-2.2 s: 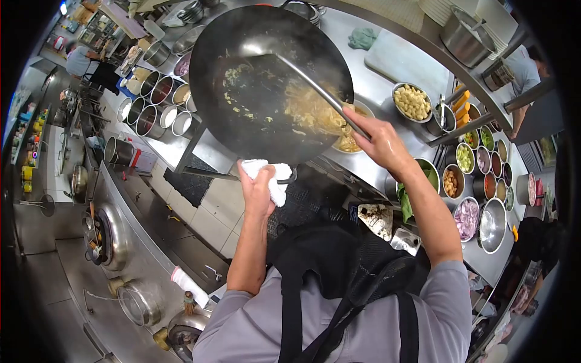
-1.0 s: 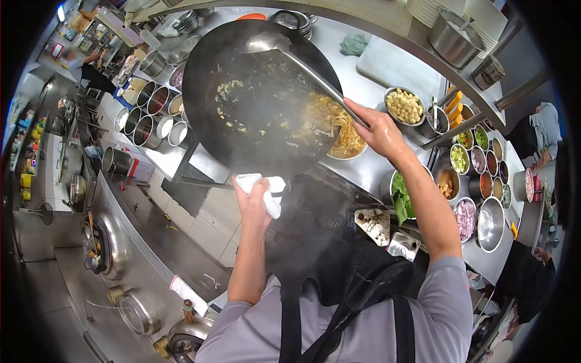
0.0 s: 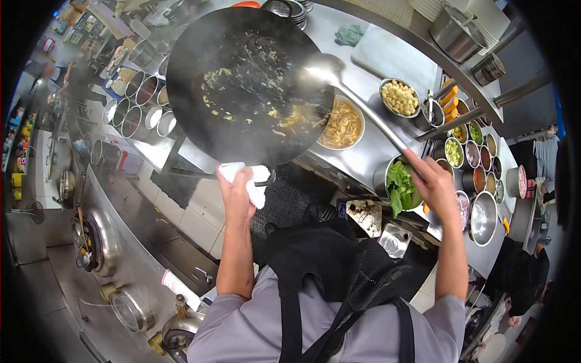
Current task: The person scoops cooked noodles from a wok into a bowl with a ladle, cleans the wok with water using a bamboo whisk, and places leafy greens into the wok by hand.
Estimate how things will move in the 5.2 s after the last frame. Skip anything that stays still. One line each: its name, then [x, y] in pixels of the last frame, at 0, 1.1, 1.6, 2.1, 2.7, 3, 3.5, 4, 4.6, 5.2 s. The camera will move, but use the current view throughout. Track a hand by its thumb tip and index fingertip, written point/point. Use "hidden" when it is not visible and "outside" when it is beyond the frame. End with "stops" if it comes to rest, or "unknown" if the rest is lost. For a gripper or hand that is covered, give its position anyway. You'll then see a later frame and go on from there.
black wok: [250, 87] [244, 89] [248, 89] [247, 91] [246, 92] [239, 102] [176, 214] [162, 333] [189, 339] [190, 340]
long steel ladle: [365, 111] [373, 132] [348, 145] [389, 147] [382, 139] [409, 147] [202, 219] [141, 284] [134, 317] [148, 321]
white cloth: [249, 181] [238, 187] [243, 189] [241, 187] [240, 188] [231, 194] [180, 306] outside [191, 339] [227, 344]
left hand: [247, 169]/[237, 162] [237, 175]/[227, 166] [240, 175]/[228, 165] [242, 173]/[229, 165] [235, 175]/[227, 166] [225, 178]/[222, 174] [174, 288]/[176, 286] [195, 348]/[195, 347] [207, 330]/[207, 327] [240, 329]/[247, 332]
right hand: [416, 173]/[407, 150] [425, 181]/[411, 162] [392, 204]/[388, 179] [440, 201]/[429, 182] [434, 187]/[421, 169] [451, 207]/[442, 187] [270, 252]/[249, 238] [179, 295]/[164, 284] [139, 311]/[134, 309] [149, 315]/[147, 316]

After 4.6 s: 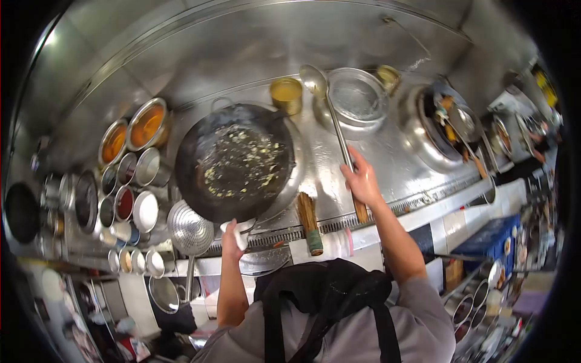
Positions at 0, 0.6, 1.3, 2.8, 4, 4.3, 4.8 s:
long steel ladle: [338, 134] [304, 114] [373, 134] [371, 105] [351, 124] [380, 117] [376, 139]
white cloth: [239, 232] [210, 270] [205, 259] stops
left hand: [233, 221]/[238, 220] [212, 267]/[203, 263] [197, 241]/[179, 237] [253, 215]/[246, 222] [235, 166]/[233, 163] [247, 213]/[244, 212] [259, 214]/[252, 219]
right hand: [343, 168]/[349, 148] [312, 129]/[312, 120] [379, 146]/[378, 141] [380, 133]/[382, 117] [365, 157]/[363, 137] [381, 133]/[384, 121] [397, 146]/[398, 147]

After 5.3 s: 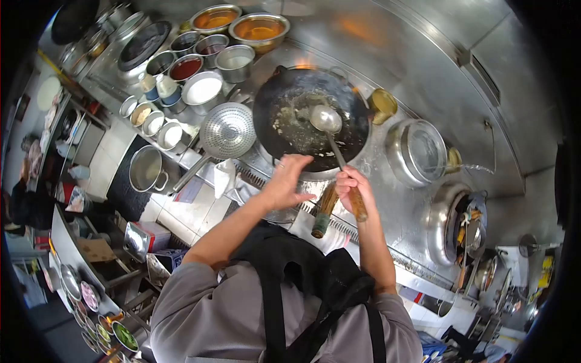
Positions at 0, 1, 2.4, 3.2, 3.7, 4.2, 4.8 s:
long steel ladle: [338, 154] [228, 112] [239, 127] [246, 128] [249, 125] [256, 119] [252, 124]
bamboo wok whisk: [325, 210] [327, 116] [336, 152] [311, 140] [310, 129] [330, 104] [325, 117]
left hand: [314, 195]/[311, 164] [197, 113]/[195, 112] [211, 145]/[206, 144] [229, 150]/[222, 145] [209, 133]/[205, 132] [213, 130]/[209, 131] [233, 137]/[228, 132]
right hand: [349, 169]/[348, 167] [317, 134]/[331, 119] [329, 172]/[343, 159] [314, 146]/[321, 138] [324, 143]/[325, 126] [329, 124]/[336, 110] [333, 129]/[335, 119]

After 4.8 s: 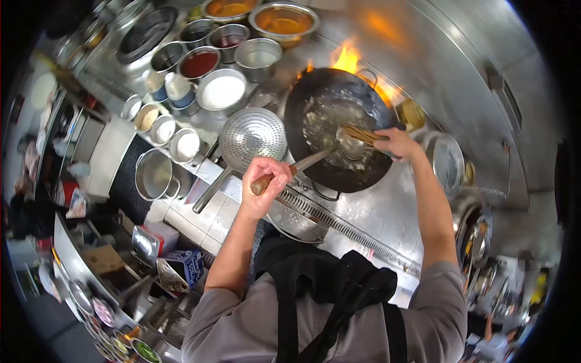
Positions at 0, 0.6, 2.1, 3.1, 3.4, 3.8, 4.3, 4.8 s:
long steel ladle: [309, 162] [281, 192] [315, 159] [337, 152] [331, 132] [339, 151] [324, 165] [328, 172]
bamboo wok whisk: [365, 137] [364, 152] [322, 140] [425, 100] [435, 109] [456, 118] [417, 160] [373, 151]
left hand: [286, 177]/[279, 169] [269, 182]/[265, 177] [283, 186]/[293, 195] [303, 204]/[302, 192] [280, 197]/[277, 178] [278, 206]/[279, 187] [285, 211]/[285, 192] [288, 199]/[290, 201]
right hand: [375, 153]/[375, 140] [377, 159]/[377, 147] [346, 165]/[350, 143] [409, 125]/[422, 114] [438, 140]/[445, 118] [454, 156]/[463, 133] [421, 188]/[432, 170] [378, 182]/[389, 160]

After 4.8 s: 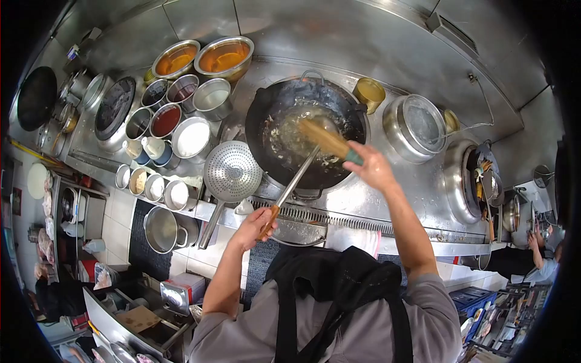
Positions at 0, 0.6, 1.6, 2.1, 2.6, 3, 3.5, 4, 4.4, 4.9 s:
long steel ladle: [298, 176] [294, 176] [298, 145] [285, 174] [295, 180] [295, 180] [294, 174] [338, 186] [367, 221] [370, 214]
bamboo wok whisk: [330, 142] [348, 125] [453, 38] [384, 147] [305, 165] [343, 130] [389, 85] [432, 146] [458, 196] [367, 157]
left hand: [270, 211]/[274, 213] [278, 219]/[270, 206] [262, 211]/[257, 194] [259, 217]/[260, 200] [270, 214]/[276, 221] [271, 221]/[275, 222] [267, 216]/[262, 206] [291, 242]/[289, 224] [346, 263]/[343, 250] [256, 224]/[242, 216]
right hand: [347, 168]/[350, 144] [358, 138]/[362, 122] [454, 85]/[468, 63] [400, 169]/[404, 148] [335, 175]/[335, 151] [358, 140]/[355, 124] [411, 114]/[417, 91] [453, 167]/[451, 140] [450, 218]/[456, 208] [382, 184]/[383, 165]

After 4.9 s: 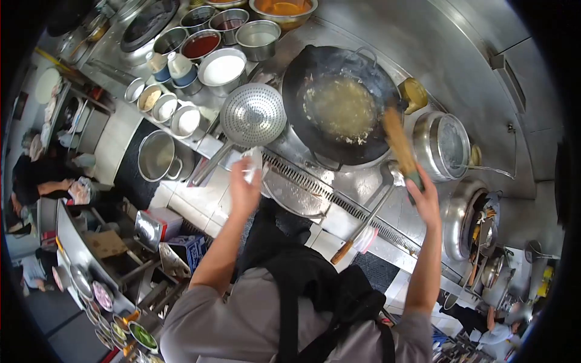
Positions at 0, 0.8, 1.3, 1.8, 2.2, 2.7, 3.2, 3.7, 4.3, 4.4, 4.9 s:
white cloth: [253, 163] [279, 175] [312, 171] [315, 173] [317, 171] [315, 170] [312, 169] stops
bamboo wok whisk: [401, 150] [367, 99] [343, 139] [320, 108] [320, 92] [367, 112] [378, 112] [336, 130] [354, 131] [376, 114] [334, 132]
left hand: [263, 176]/[251, 163] [273, 148]/[277, 145] [321, 151]/[313, 148] [320, 156]/[312, 152] [319, 153]/[310, 149] [316, 148]/[315, 148] [316, 150]/[313, 146] [316, 151]/[311, 147] [315, 150]/[316, 149] stops
right hand: [407, 182]/[414, 164] [369, 115]/[378, 106] [358, 152]/[355, 132] [329, 121]/[332, 113] [325, 105]/[332, 101] [365, 128]/[372, 113] [376, 128]/[383, 114] [352, 146]/[353, 133] [361, 150]/[367, 133] [377, 134]/[383, 120] [351, 151]/[352, 134]

